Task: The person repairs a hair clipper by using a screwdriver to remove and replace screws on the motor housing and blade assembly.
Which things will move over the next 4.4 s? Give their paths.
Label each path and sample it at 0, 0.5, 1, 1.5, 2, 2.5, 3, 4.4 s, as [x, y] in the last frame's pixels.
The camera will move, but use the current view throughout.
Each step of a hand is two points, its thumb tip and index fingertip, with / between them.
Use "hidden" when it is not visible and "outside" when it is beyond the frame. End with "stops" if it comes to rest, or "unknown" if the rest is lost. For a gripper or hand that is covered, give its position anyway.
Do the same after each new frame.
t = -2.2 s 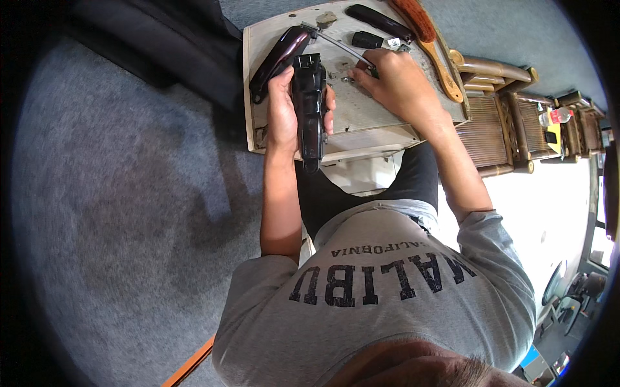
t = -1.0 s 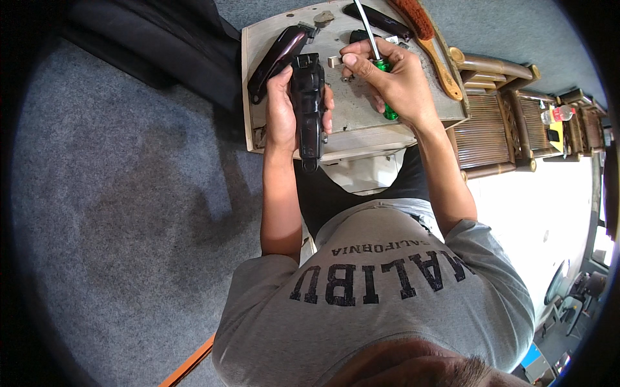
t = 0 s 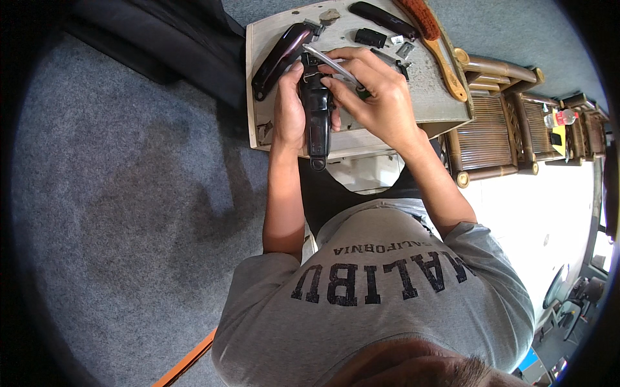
left hand: [291, 64]/[332, 79] [295, 67]/[330, 79] [291, 68]/[328, 78] [290, 64]/[336, 78] [294, 63]/[337, 79] [294, 65]/[335, 79] [298, 66]/[334, 81] [304, 67]/[328, 77]
right hand: [328, 84]/[334, 70] [332, 86]/[337, 78] [329, 94]/[330, 83] [333, 82]/[334, 67] [334, 83]/[335, 68] [331, 87]/[333, 73] [334, 82]/[337, 66] [334, 82]/[338, 69]

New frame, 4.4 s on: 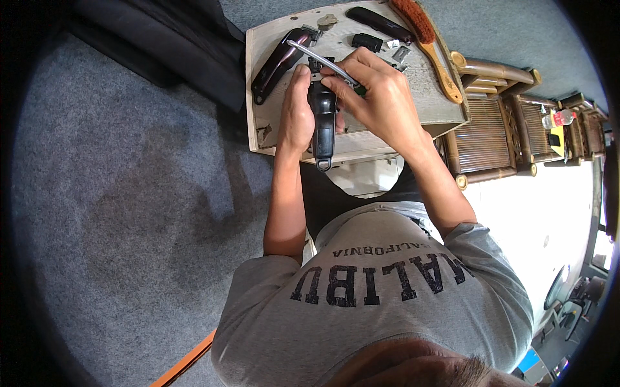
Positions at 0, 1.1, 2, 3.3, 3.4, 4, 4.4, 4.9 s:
black hair clipper body: [323, 112] [324, 111] [327, 111] [332, 104] stops
small silver metal bracket: [317, 76] [319, 76] [322, 73] [330, 66] stops
left hand: [302, 72]/[326, 81] [302, 72]/[326, 80] [308, 73]/[329, 80] [318, 83]/[319, 69] [318, 83]/[320, 70] [323, 84]/[319, 71] [326, 84]/[321, 68] [319, 82]/[321, 71]
right hand: [331, 86]/[335, 73] [335, 85]/[338, 73] [334, 86]/[339, 75] [334, 77]/[352, 66] [335, 77]/[353, 66] [334, 78]/[356, 71] [333, 75]/[356, 68] [332, 75]/[349, 65]

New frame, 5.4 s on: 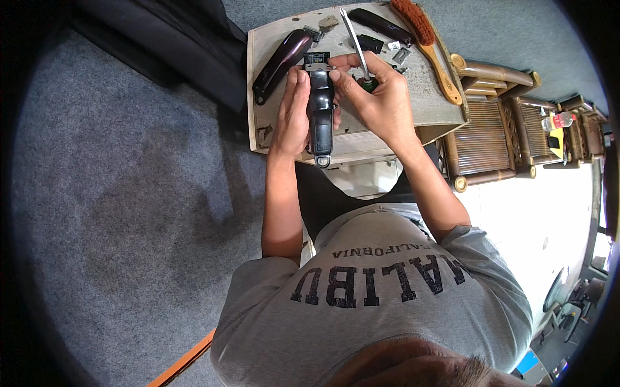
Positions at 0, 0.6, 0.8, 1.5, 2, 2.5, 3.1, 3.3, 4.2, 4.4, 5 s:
black hair clipper body: [321, 108] [309, 113] [307, 113] [310, 114] [307, 114] [310, 113] [310, 114] [311, 114] [311, 113] [311, 112] [318, 115]
green-handled screwdriver: [367, 78] [360, 77] [356, 77] [353, 79] [358, 81] [458, 63] [417, 69] [421, 69] [406, 67] [406, 67] [358, 84]
left hand: [302, 74]/[321, 78] [288, 70]/[326, 91] [282, 68]/[324, 90] [286, 67]/[326, 93] [284, 67]/[325, 94] [287, 66]/[326, 99] [285, 67]/[327, 103] [285, 66]/[328, 103] [288, 66]/[328, 98] [290, 66]/[328, 98] [297, 68]/[331, 81]
right hand: [336, 78]/[336, 64] [322, 85]/[333, 67] [321, 84]/[335, 66] [321, 86]/[323, 69] [328, 83]/[327, 69] [429, 55]/[431, 54] [411, 75]/[417, 69] [413, 71]/[421, 67] [393, 71]/[403, 65] [392, 72]/[403, 64] [331, 93]/[339, 78]

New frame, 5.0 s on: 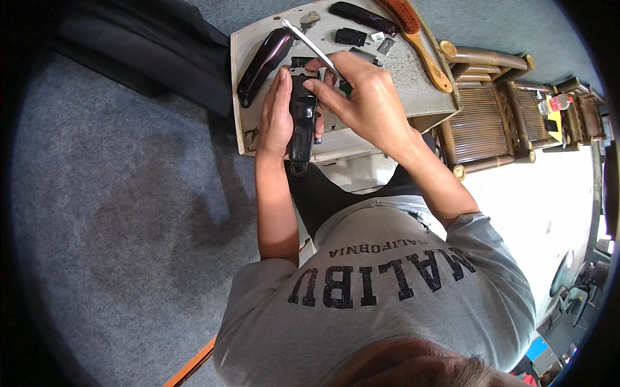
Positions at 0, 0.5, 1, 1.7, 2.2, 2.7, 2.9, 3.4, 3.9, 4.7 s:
black hair clipper body: [302, 114] [302, 115] [295, 112] [285, 110] [288, 110] [300, 116] [303, 115] [305, 110] stops
green-handled screwdriver: [340, 79] [342, 83] [390, 54] [339, 74] [338, 29] [328, 27] [329, 30] [344, 29] [334, 50] [330, 50]
small silver metal bracket: [302, 73] [300, 79] [293, 79] [275, 74] [281, 75] [305, 86] [309, 86] [312, 75] stops
left hand: [276, 68]/[314, 78] [270, 71]/[309, 80] [279, 73]/[300, 83] [254, 72]/[294, 87] [263, 71]/[296, 84] [290, 77]/[304, 84] [297, 76]/[306, 84] [299, 67]/[309, 77] stops
right hand: [313, 90]/[320, 74] [311, 89]/[313, 78] [353, 55]/[354, 44] [328, 77]/[334, 73] [335, 36]/[340, 30] [333, 37]/[333, 32] [334, 39]/[335, 34] [319, 48]/[328, 50] [321, 63]/[322, 52] [320, 62]/[315, 50]

